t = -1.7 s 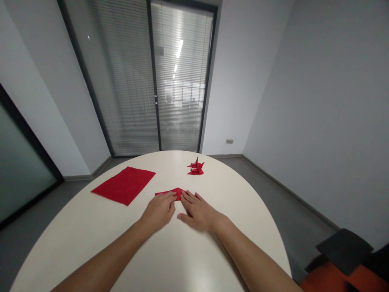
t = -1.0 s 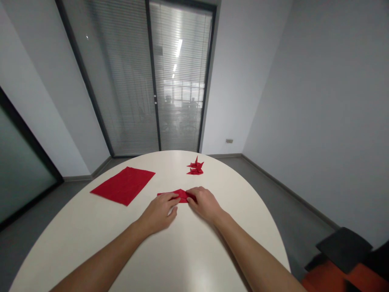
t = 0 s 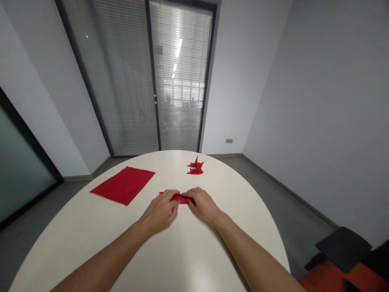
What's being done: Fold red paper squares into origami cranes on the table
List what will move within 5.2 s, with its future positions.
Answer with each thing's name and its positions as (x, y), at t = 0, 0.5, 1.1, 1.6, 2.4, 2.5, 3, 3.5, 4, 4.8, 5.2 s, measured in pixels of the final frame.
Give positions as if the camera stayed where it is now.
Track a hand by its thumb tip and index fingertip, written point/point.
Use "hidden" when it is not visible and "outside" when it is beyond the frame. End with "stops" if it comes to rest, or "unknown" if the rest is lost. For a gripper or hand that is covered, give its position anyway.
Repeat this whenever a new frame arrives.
left hand: (176, 205)/(182, 204) (176, 206)/(182, 199) (175, 206)/(182, 196) (175, 206)/(182, 196) (174, 203)/(178, 200) (174, 204)/(178, 201) (175, 202)/(178, 201) (175, 201)/(177, 202) (175, 201)/(178, 202) (173, 194)/(168, 177) (173, 192)/(161, 174)
right hand: (189, 199)/(180, 196) (182, 204)/(178, 197) (181, 211)/(188, 193) (180, 204)/(187, 188) (183, 203)/(182, 200) (183, 202)/(183, 204) (183, 203)/(180, 205) (183, 203)/(177, 203) (184, 203)/(177, 199) (187, 191)/(185, 192) (183, 192)/(183, 190)

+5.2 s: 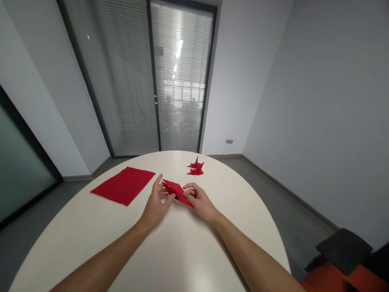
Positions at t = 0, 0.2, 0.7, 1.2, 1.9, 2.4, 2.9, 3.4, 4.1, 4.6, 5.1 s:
partly folded red origami paper: (178, 192) (178, 196) (176, 196) (179, 197) (177, 193) (177, 193) (178, 194) (181, 199) (181, 208) (182, 212) (181, 213)
left hand: (174, 193)/(162, 175) (175, 193)/(168, 179) (170, 192)/(170, 183) (177, 199)/(176, 190) (176, 193)/(173, 189) (177, 195)/(174, 190) (178, 194)/(174, 190) (180, 197)/(178, 192) (182, 199)/(179, 203) stops
right hand: (183, 193)/(183, 190) (183, 194)/(181, 195) (180, 197)/(180, 198) (181, 197)/(180, 198) (181, 196)/(178, 195) (181, 196)/(178, 194) (181, 195)/(180, 194) (181, 194)/(181, 194) (181, 197)/(182, 199) (182, 196)/(182, 199) (182, 194)/(182, 190)

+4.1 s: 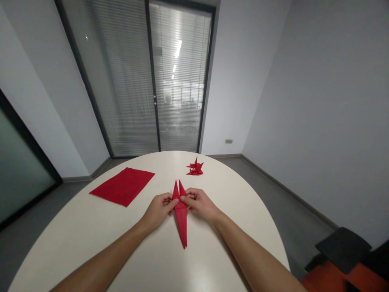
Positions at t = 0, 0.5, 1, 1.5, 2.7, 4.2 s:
left hand: (181, 200)/(179, 204) (182, 201)/(182, 203) (181, 202)/(180, 202) (175, 203)/(179, 197) (178, 207)/(182, 201) (175, 201)/(180, 199)
right hand: (181, 197)/(181, 200) (182, 196)/(182, 200) (182, 195)/(182, 191) (182, 205)/(183, 193) (186, 207)/(185, 206) (185, 206)/(181, 200)

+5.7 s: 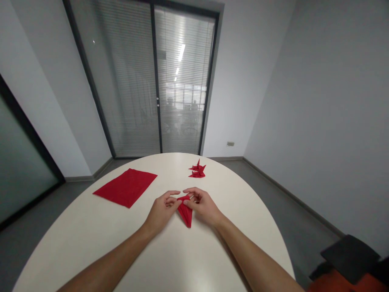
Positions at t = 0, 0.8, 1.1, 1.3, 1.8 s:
partly folded red origami paper: (185, 208) (183, 199) (185, 199) (186, 198) (184, 195)
right hand: (184, 202)/(183, 192) (185, 202)/(183, 197) (191, 197)/(188, 194) (193, 193)/(189, 192) (198, 185)/(194, 184)

